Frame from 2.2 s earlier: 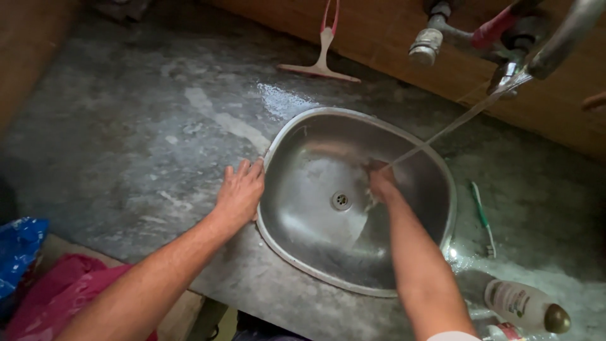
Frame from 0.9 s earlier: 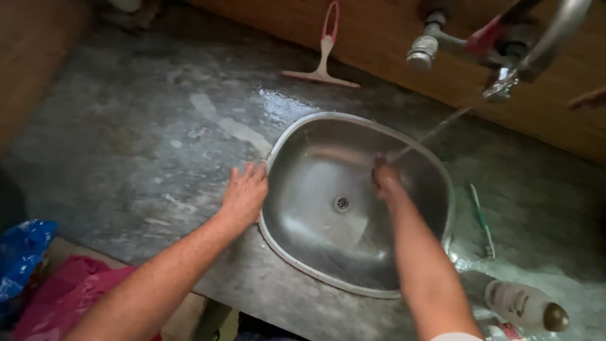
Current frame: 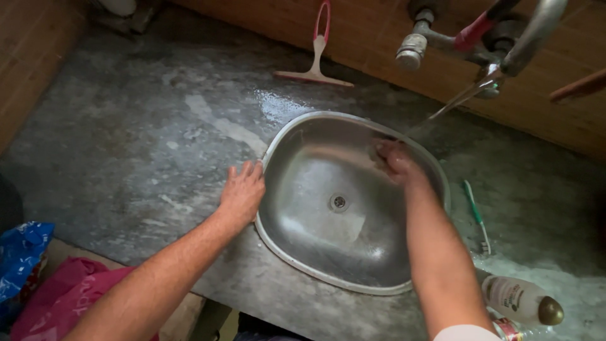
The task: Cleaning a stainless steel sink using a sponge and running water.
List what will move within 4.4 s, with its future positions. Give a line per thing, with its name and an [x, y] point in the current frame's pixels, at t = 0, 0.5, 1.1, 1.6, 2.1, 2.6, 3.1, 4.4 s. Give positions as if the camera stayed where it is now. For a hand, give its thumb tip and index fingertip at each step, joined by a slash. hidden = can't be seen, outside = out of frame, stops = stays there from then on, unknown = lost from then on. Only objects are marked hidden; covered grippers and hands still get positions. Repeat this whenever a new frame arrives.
green scouring sponge: [381, 152] [399, 157] [463, 103] [447, 123] [271, 207] [270, 209] [269, 224] [341, 265]
left hand: [254, 188]/[260, 178] [254, 187]/[261, 177] [256, 195]/[261, 179] [253, 207]/[262, 180] [256, 186]/[263, 168] [258, 185]/[264, 173] [257, 181]/[263, 171] [266, 179]/[271, 172]
right hand: [375, 146]/[374, 142] [398, 150]/[394, 158] [521, 77]/[484, 79] [495, 119]/[480, 101] [267, 196]/[269, 198] [267, 214]/[267, 201] [271, 224]/[271, 226] [346, 269]/[340, 265]

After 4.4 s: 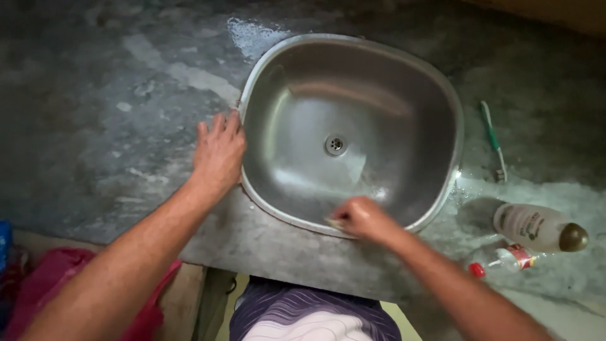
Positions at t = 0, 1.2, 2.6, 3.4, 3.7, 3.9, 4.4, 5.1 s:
green scouring sponge: [336, 223] [290, 204] [292, 197] [318, 199] [286, 196] [339, 217] [349, 222] [335, 220]
left hand: [235, 143]/[239, 133] [235, 145]/[242, 119] [242, 174]/[244, 116] [241, 179]/[243, 118] [247, 179]/[247, 119] [247, 185]/[245, 121] [250, 185]/[245, 121] [252, 185]/[249, 123]
right hand: [342, 226]/[335, 222] [294, 209]/[287, 207] [295, 195]/[294, 195] [320, 199]/[319, 198] [287, 197]/[289, 195] [338, 217]/[338, 216] [352, 223]/[356, 223] [340, 220]/[342, 225]

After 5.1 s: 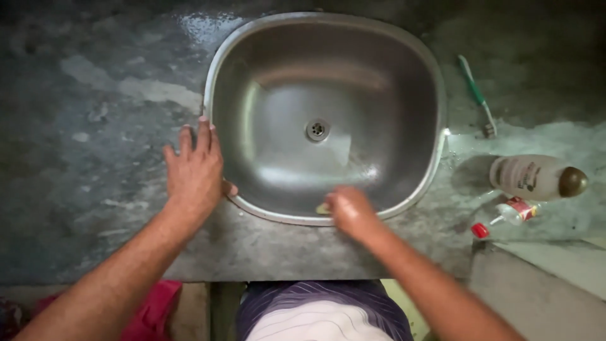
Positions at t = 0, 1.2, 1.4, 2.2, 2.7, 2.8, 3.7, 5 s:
green scouring sponge: [325, 207] hidden hidden [338, 206] [347, 196] [360, 185] [339, 164] [326, 84]
right hand: [330, 206]/[333, 210] [399, 190]/[399, 196] [400, 176]/[399, 177] [343, 203]/[341, 206] [344, 190]/[343, 192] [358, 175]/[361, 176] [342, 160]/[345, 161] [326, 96]/[328, 94]

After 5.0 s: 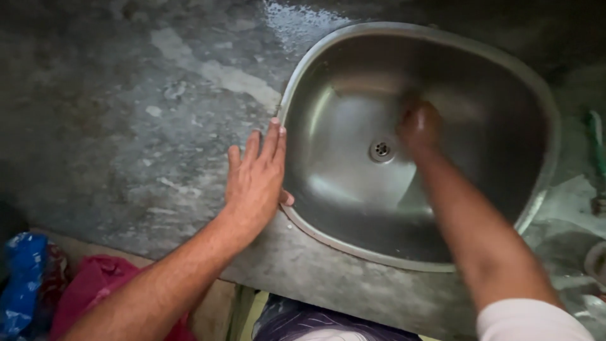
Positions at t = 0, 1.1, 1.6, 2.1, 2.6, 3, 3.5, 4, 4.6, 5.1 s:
green scouring sponge: [409, 106] hidden hidden hidden hidden hidden hidden [478, 245] [541, 157] [550, 112]
right hand: [406, 118]/[408, 116] [409, 187]/[413, 186] [410, 168]/[411, 167] [401, 182]/[400, 178] [449, 159]/[449, 163] [461, 170]/[458, 173] [450, 202]/[448, 205] [471, 233]/[470, 229] [521, 172]/[525, 176] [537, 122]/[531, 128]

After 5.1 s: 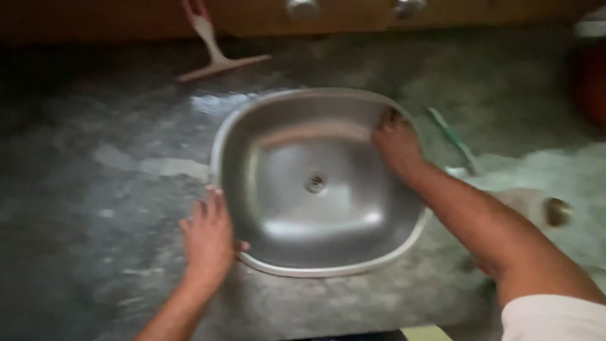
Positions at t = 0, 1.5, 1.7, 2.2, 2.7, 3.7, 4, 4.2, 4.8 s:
green scouring sponge: [389, 117] [319, 148] [319, 148] [312, 141] [334, 161] [324, 130] [324, 130] [337, 135] [279, 135]
shiny chrome tap knob: [408, 8] outside outside outside stops
left hand: [247, 247]/[219, 193] [245, 246]/[218, 192] [245, 247]/[219, 193] [245, 247]/[217, 195] [246, 250]/[217, 198] [244, 251]/[214, 200] [244, 251]/[215, 200] [238, 256]/[215, 200] [231, 256]/[218, 199]
right hand: [392, 125]/[391, 130] outside outside [316, 137]/[315, 139] [340, 147]/[332, 152] [321, 119]/[317, 121] [319, 115]/[319, 123] [338, 133]/[340, 128] [290, 151]/[295, 150]

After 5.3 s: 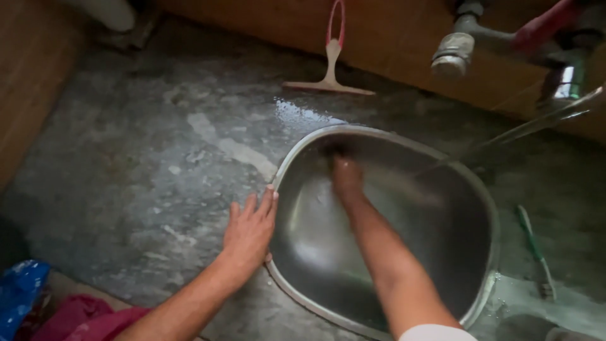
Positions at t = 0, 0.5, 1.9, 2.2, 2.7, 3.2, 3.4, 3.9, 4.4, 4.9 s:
green scouring sponge: [336, 152] [319, 216] [410, 166] [338, 146] [334, 140] [313, 129] [313, 135] [430, 156] [450, 157] [491, 188]
right hand: [339, 168]/[337, 163] [315, 214]/[319, 215] [400, 174]/[402, 176] [339, 144]/[348, 140] [330, 145]/[332, 144] [315, 141]/[314, 131] [320, 151]/[315, 135] [426, 153]/[433, 154] [443, 156]/[443, 163] [479, 199]/[479, 194]

